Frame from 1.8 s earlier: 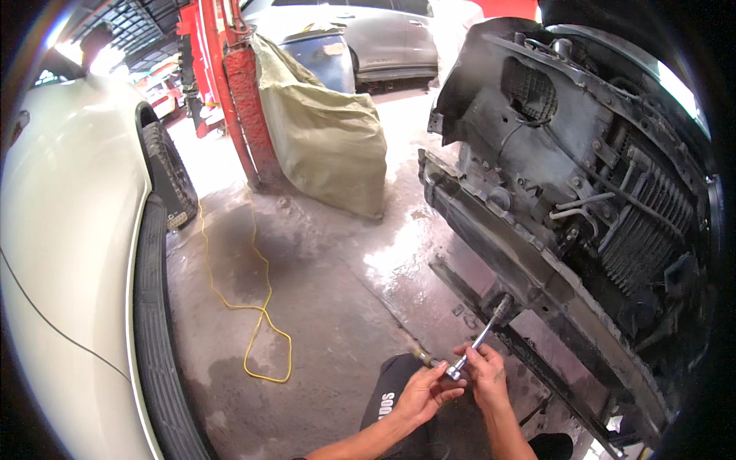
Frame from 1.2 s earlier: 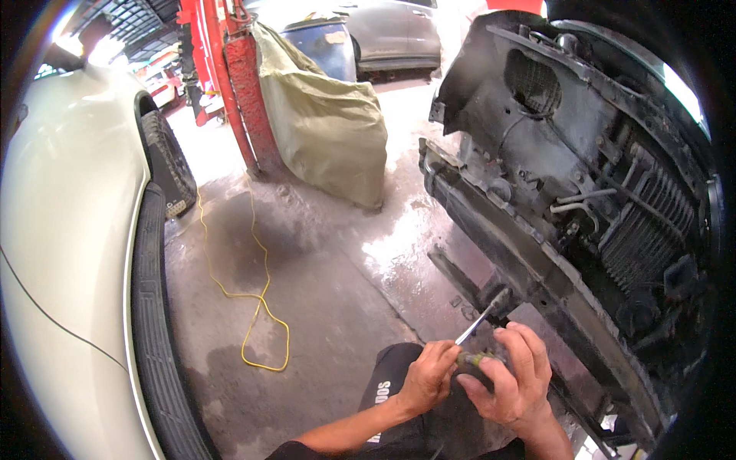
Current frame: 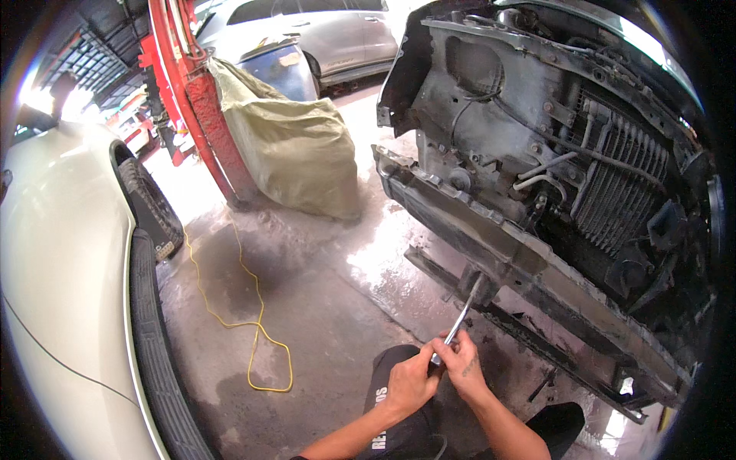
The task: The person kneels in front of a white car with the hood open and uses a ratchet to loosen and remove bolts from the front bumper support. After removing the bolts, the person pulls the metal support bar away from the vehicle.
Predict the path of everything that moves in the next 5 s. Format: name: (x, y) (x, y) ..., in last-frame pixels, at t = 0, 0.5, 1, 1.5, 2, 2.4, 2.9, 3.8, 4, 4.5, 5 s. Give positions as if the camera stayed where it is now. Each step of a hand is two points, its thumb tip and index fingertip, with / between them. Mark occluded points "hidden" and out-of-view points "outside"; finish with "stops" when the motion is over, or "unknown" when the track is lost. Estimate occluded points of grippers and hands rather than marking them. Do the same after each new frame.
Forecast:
chrome ratchet wrench with long extension: (437, 356) (437, 357) (427, 357) (432, 347) (434, 356) (425, 355) (420, 351) (451, 317) (462, 310) (466, 300) (428, 356)
left hand: (443, 365)/(435, 351) (406, 351)/(437, 361) (409, 351)/(429, 346) (437, 351)/(427, 335) (438, 363)/(436, 354) (446, 365)/(434, 351) (399, 360)/(427, 363) (420, 349)/(409, 326) (426, 357)/(423, 334) (417, 339)/(435, 326) (441, 333)/(448, 322)
right hand: (442, 340)/(440, 338) (447, 335)/(446, 336) (441, 330)/(439, 325) (472, 343)/(469, 327) (473, 390)/(480, 372) (454, 388)/(460, 377) (411, 368)/(416, 356) (388, 354)/(372, 334) (409, 327)/(405, 316) (429, 355)/(429, 342) (453, 392)/(462, 375)

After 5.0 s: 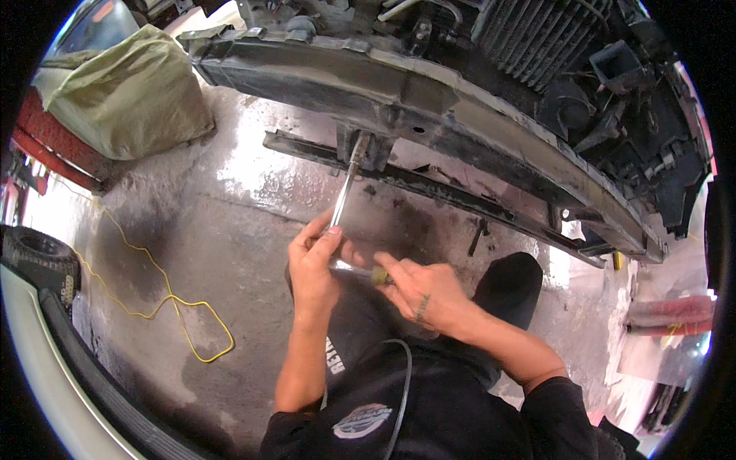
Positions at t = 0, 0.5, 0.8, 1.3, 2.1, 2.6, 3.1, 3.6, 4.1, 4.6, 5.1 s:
chrome ratchet wrench with long extension: (336, 260) (329, 239) (327, 252) (348, 222) (344, 249) (354, 208) (306, 252) (289, 247) (294, 256) (283, 249) (286, 254)
left hand: (338, 227)/(342, 209) (341, 231)/(333, 208) (334, 225)/(338, 203) (333, 217)/(346, 207) (315, 243)/(338, 236) (340, 235)/(347, 234) (234, 226)/(249, 236) (218, 212)/(231, 239) (178, 204)/(204, 244) (175, 179)/(194, 200) (172, 170)/(196, 203)
right hand: (385, 292)/(387, 267) (329, 266)/(323, 241) (325, 265)/(321, 243) (339, 264)/(334, 227) (342, 269)/(333, 226) (329, 271)/(327, 260) (319, 263)/(322, 260) (309, 266)/(311, 258) (303, 268)/(315, 262) (294, 263)/(298, 254) (290, 267)/(301, 261)

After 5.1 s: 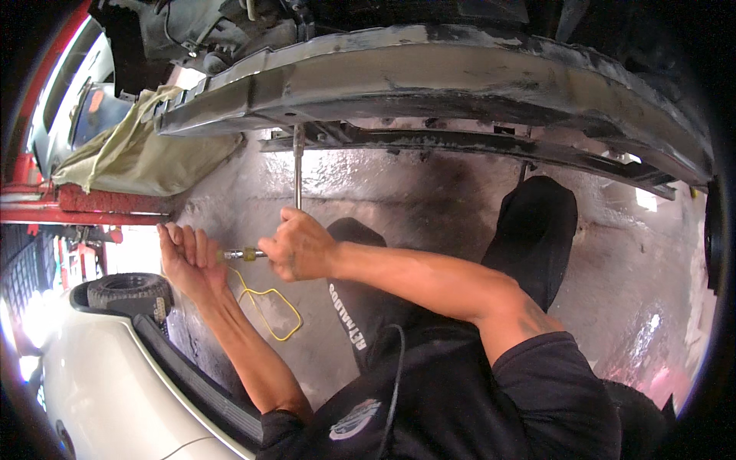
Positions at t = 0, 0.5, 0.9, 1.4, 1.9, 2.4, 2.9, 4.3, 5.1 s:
chrome ratchet wrench with long extension: (260, 254) (267, 259) (271, 251) (281, 235) (294, 218) (284, 210) (295, 230) (284, 222) (311, 224)
left hand: (157, 228)/(176, 243) (152, 240)/(179, 250) (253, 235)/(270, 222) (301, 221)/(305, 207) (285, 227)/(297, 211) (305, 223)/(306, 225) (297, 225)/(301, 214) (274, 223)/(290, 184) (322, 216)/(329, 183)
right hand: (278, 260)/(281, 254) (281, 263)/(283, 256) (279, 261)/(276, 253) (278, 258)/(252, 232) (204, 263)/(201, 249) (192, 265)/(196, 259) (178, 267)/(209, 278) (183, 264)/(201, 262) (232, 281)/(217, 271)

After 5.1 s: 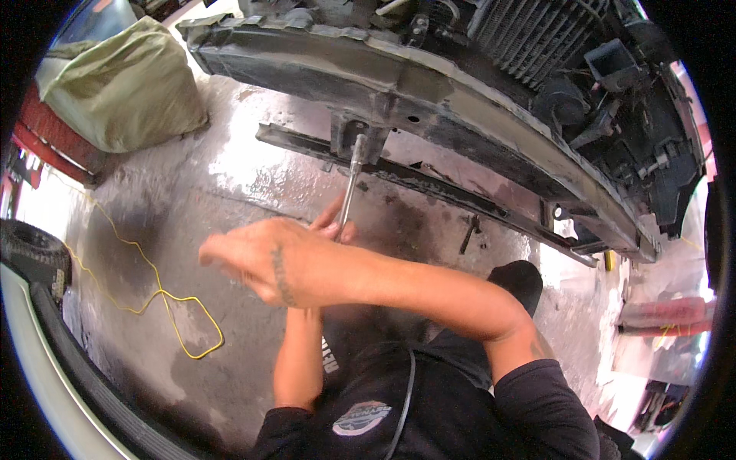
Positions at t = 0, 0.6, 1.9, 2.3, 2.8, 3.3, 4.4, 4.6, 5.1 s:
chrome ratchet wrench with long extension: (340, 228) (335, 227) (308, 255) (312, 252) (292, 250) (298, 248) (301, 260) (307, 267) (323, 262)
left hand: (335, 224)/(339, 194) (329, 224)/(333, 200) (279, 254)/(306, 252) (286, 251)/(274, 238) (289, 259)/(280, 231) (272, 261)/(276, 240) (317, 270)/(296, 255) (294, 277)/(310, 266) (308, 261)/(296, 261)
right hand: (233, 271)/(214, 253) (303, 278)/(283, 263) (299, 269)/(304, 248) (311, 269)/(333, 221) (269, 277)/(300, 264) (287, 264)/(307, 258) (302, 249)/(303, 247) (310, 246)/(312, 249) (328, 241)/(320, 244)

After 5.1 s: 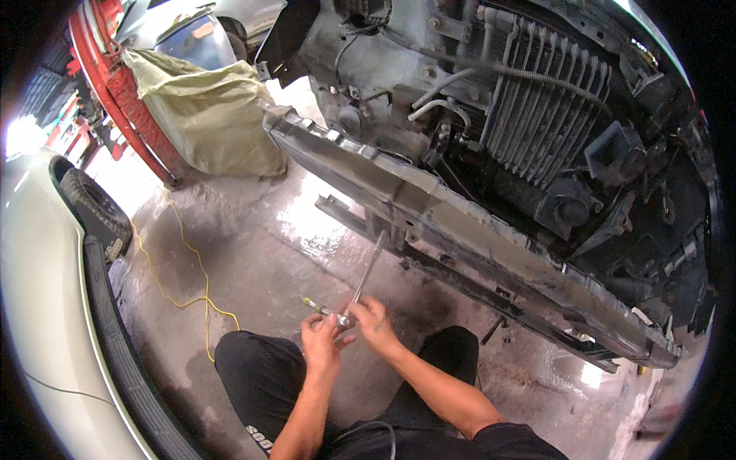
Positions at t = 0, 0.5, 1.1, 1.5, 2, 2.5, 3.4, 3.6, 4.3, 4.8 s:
chrome ratchet wrench with long extension: (344, 320) (335, 308) (332, 312) (341, 309) (334, 314) (329, 310) (327, 312) (328, 315) (320, 303) (350, 291)
left hand: (331, 314)/(323, 312) (340, 321)/(330, 307) (344, 316)/(338, 311) (335, 312)/(337, 306) (319, 311)/(335, 304) (335, 314)/(325, 298) (344, 312)/(337, 312) (343, 314)/(334, 308) (340, 318)/(320, 305) (333, 319)/(321, 306)
right hand: (352, 304)/(346, 305) (316, 317)/(320, 301) (381, 338)/(367, 336) (363, 314)/(355, 311) (340, 296)/(336, 299) (360, 304)/(364, 284) (371, 345)/(364, 342) (367, 357)/(357, 358) (311, 310)/(317, 261) (283, 289)/(277, 259)

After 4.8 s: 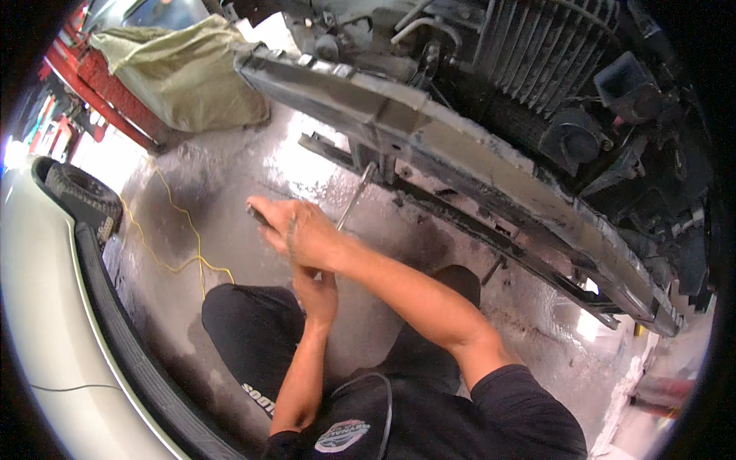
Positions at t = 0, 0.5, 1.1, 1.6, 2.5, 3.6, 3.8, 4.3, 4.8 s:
chrome ratchet wrench with long extension: (338, 230) (320, 251) (323, 254) (333, 259) (330, 254) (326, 247) (320, 252) (322, 253) (322, 257)
left hand: (323, 262)/(310, 248) (309, 245)/(319, 237) (333, 260)/(321, 241) (301, 250)/(307, 248) (330, 267)/(340, 239) (326, 260)/(321, 239) (323, 263)/(301, 230) (304, 247)/(318, 242) (315, 244)/(306, 231)
right hand: (266, 233)/(256, 202) (346, 278)/(347, 266) (325, 253)/(313, 256) (325, 246)/(313, 247) (340, 281)/(344, 254) (326, 252)/(326, 245) (310, 256)/(326, 246) (316, 255)/(324, 238) (340, 248)/(343, 223)

